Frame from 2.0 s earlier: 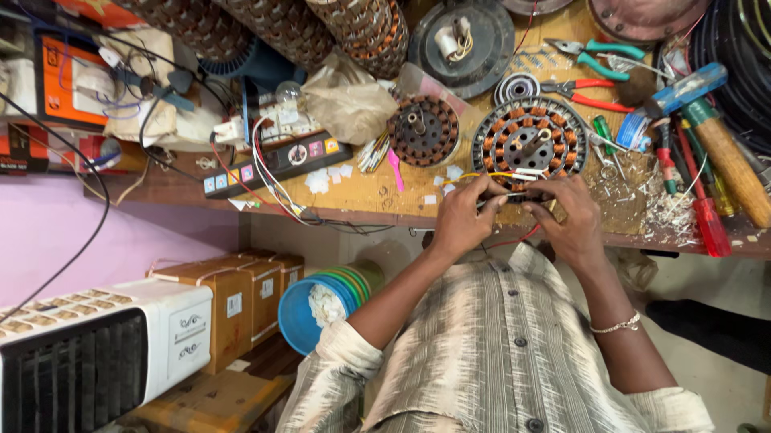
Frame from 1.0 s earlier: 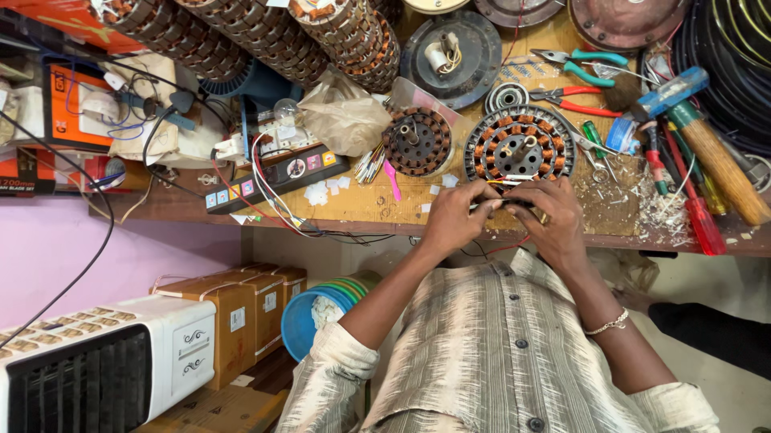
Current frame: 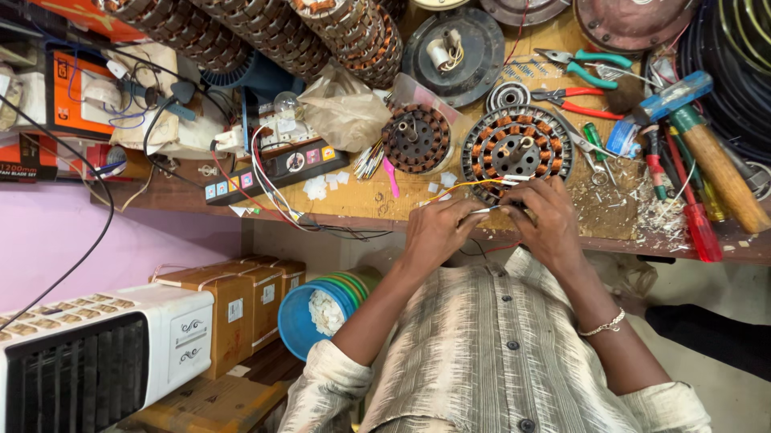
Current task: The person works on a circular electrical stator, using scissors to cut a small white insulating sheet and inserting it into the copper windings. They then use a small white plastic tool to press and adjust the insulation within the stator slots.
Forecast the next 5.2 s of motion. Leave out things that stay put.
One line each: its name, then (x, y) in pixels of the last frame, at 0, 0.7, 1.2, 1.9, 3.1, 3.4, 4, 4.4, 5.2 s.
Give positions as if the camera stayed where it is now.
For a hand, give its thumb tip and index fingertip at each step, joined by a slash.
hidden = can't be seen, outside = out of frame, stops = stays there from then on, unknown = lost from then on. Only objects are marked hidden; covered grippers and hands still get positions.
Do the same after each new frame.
steel scissors: (587, 148) (587, 148) (587, 148) (587, 148) (605, 215) (559, 266) (499, 297) (527, 294) (606, 371)
left hand: (486, 218)/(483, 208) (500, 204)/(500, 194) (514, 207)/(513, 195) (495, 204)/(501, 194) (409, 212)/(389, 184) (311, 230)/(333, 227) (397, 272)/(398, 264) (413, 262)/(413, 257) (504, 374)/(519, 360)
right hand: (499, 207)/(506, 197) (543, 212)/(544, 207) (647, 253)/(634, 257) (632, 222)/(625, 221) (619, 217)/(623, 211) (632, 269)/(625, 264) (548, 297)/(551, 297) (552, 315)/(556, 310) (592, 374)/(587, 369)

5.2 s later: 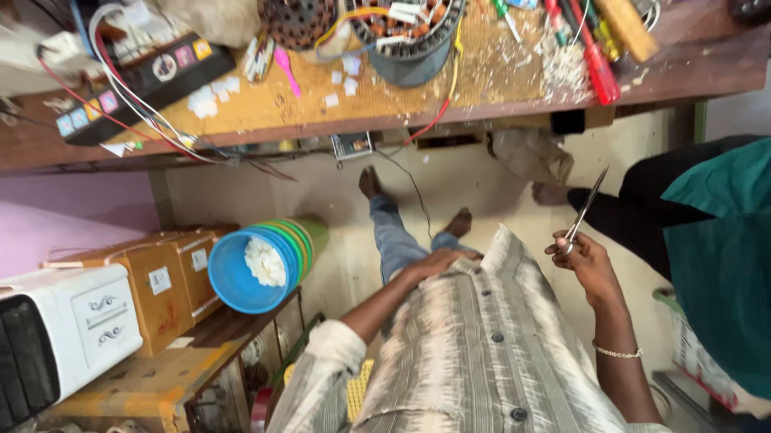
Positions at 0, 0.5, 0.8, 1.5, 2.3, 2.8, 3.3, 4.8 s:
steel scissors: (581, 216) (601, 269) (562, 271) (391, 96) (229, 45) outside (67, 5) (280, 70)
small dark brown stator: (298, 17) (298, 17) (298, 17) (298, 17) (298, 17) (296, 15) (282, 35) (227, 5)
left hand: (477, 262)/(488, 247) (484, 241)/(479, 226) (508, 208)/(521, 203) (441, 135)/(460, 146) (342, 110)/(357, 108) (270, 33)/(272, 34) (243, 49)/(246, 51) outside
right hand: (559, 240)/(553, 238) (544, 260)/(536, 249) (514, 253)/(515, 232) (462, 177)/(461, 160) (441, 124)/(436, 119) (436, 128)/(433, 124) (432, 127)/(425, 124) (439, 125)/(427, 99)

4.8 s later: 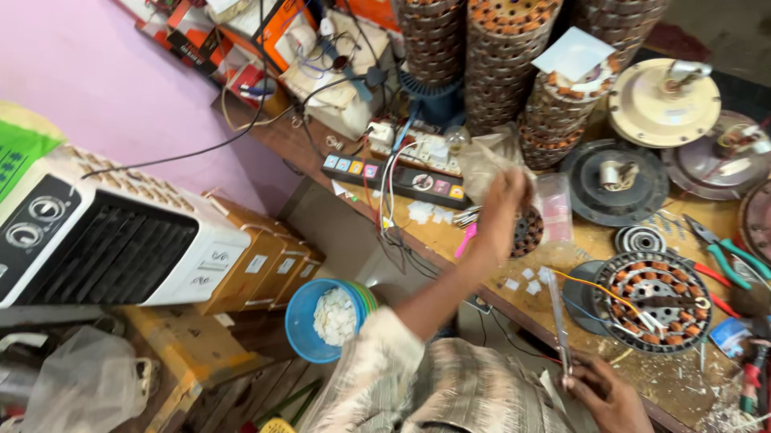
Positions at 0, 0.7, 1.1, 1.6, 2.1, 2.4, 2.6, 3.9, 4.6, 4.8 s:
steel scissors: (561, 331) outside outside outside (636, 384) (608, 364) (611, 366) (614, 368) (604, 374) (606, 376)
white insulating sheet: (573, 54) (571, 42) (619, 222) (675, 337) (663, 278) (664, 283) (663, 282) (666, 289) (657, 291) (661, 294)
left hand: (516, 172)/(524, 186) (538, 67)/(538, 67) (628, 270)/(624, 273) (655, 353)/(651, 349) (640, 300)/(637, 300) (638, 304)/(637, 302) (637, 302)/(635, 304) (638, 307)/(634, 309) (634, 308)/(627, 315) (639, 313)/(632, 318)
right hand: (570, 383)/(572, 355) (706, 405)/(706, 392) (709, 374)/(734, 361) (686, 360)/(721, 358) outside/(588, 403) (576, 415)/(580, 401) (580, 413)/(578, 396) (582, 418)/(578, 406) (574, 420)/(571, 408) (581, 422)/(578, 407)

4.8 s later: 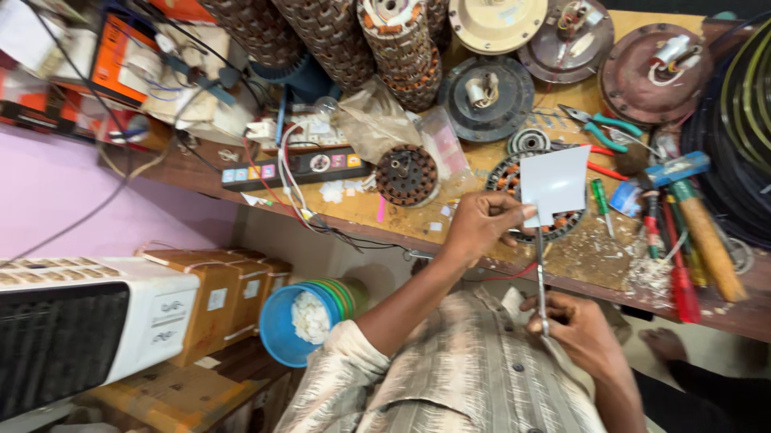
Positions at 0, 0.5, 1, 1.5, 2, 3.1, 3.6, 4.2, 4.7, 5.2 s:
steel scissors: (540, 274) (548, 278) (549, 272) (545, 276) (543, 283) (689, 238) (583, 282) (544, 276) stops
white insulating sheet: (553, 183) (552, 186) (561, 198) (560, 202) (555, 193) (591, 248) (564, 214) (548, 200) (541, 198) (541, 198)
left hand: (532, 210)/(531, 216) (531, 214)/(530, 220) (535, 226)/(535, 233) (533, 229)/(532, 230) (524, 216)/(527, 216) (564, 262)/(561, 251) (546, 232)/(533, 244) (533, 222)/(524, 230) (529, 221)/(520, 231) (528, 222)/(524, 226)
right hand: (532, 325)/(527, 312) (543, 329)/(540, 320) (542, 332)/(535, 315) (532, 330)/(530, 319) (530, 340)/(526, 317) (596, 265)/(611, 259) (553, 333)/(540, 301) (528, 335)/(527, 315) (525, 335)/(520, 309) (527, 334)/(524, 320)

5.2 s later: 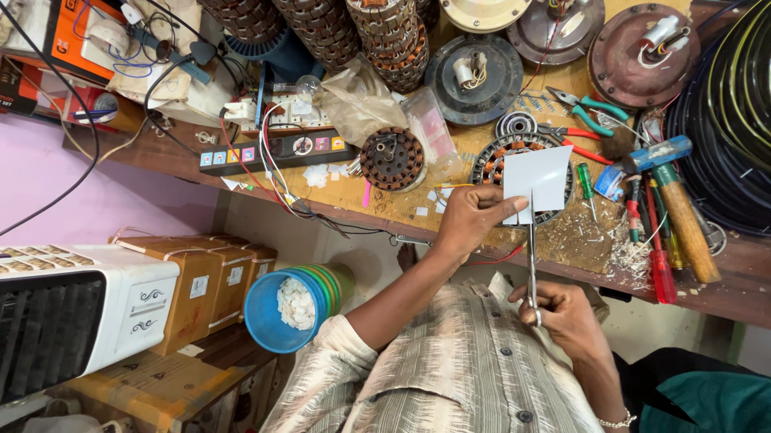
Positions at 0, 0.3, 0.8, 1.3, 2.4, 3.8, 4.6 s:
steel scissors: (532, 259) (531, 259) (535, 257) (527, 269) (681, 241) (625, 296) (570, 297)
white insulating sheet: (536, 180) (537, 184) (537, 183) (535, 186) (575, 239) (598, 220) (602, 218)
left hand: (523, 205)/(518, 209) (524, 207)/(521, 211) (526, 207)/(523, 210) (522, 210)/(522, 211) (542, 238)/(563, 270) (574, 238)/(573, 237) (580, 234)/(574, 235)
right hand: (518, 316)/(515, 303) (517, 317)/(511, 303) (520, 317)/(516, 304) (508, 317)/(511, 314) (587, 250)/(608, 235) (576, 330)/(573, 305) (555, 354)/(547, 335)

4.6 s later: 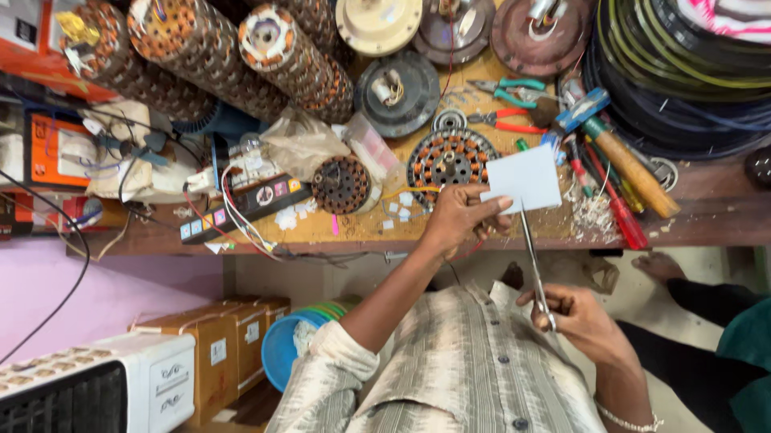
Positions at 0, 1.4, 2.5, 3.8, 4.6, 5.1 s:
steel scissors: (532, 262) (530, 256) (530, 260) (523, 262) (522, 189) (522, 189)
white insulating sheet: (523, 180) (521, 175) (523, 182) (521, 182) (490, 162) (490, 162)
small white insulation strip: hidden hidden hidden hidden (502, 208) (507, 224)
left hand: (507, 201)/(507, 204) (505, 196)/(507, 196) (506, 201)/(509, 203) (505, 203)/(509, 207) (495, 212)/(494, 204) (498, 225)/(499, 206)
right hand: (532, 321)/(525, 305) (540, 318)/(533, 305) (542, 324)/(533, 312) (531, 322)/(530, 319) (550, 224)/(540, 216) (510, 222)/(510, 218)

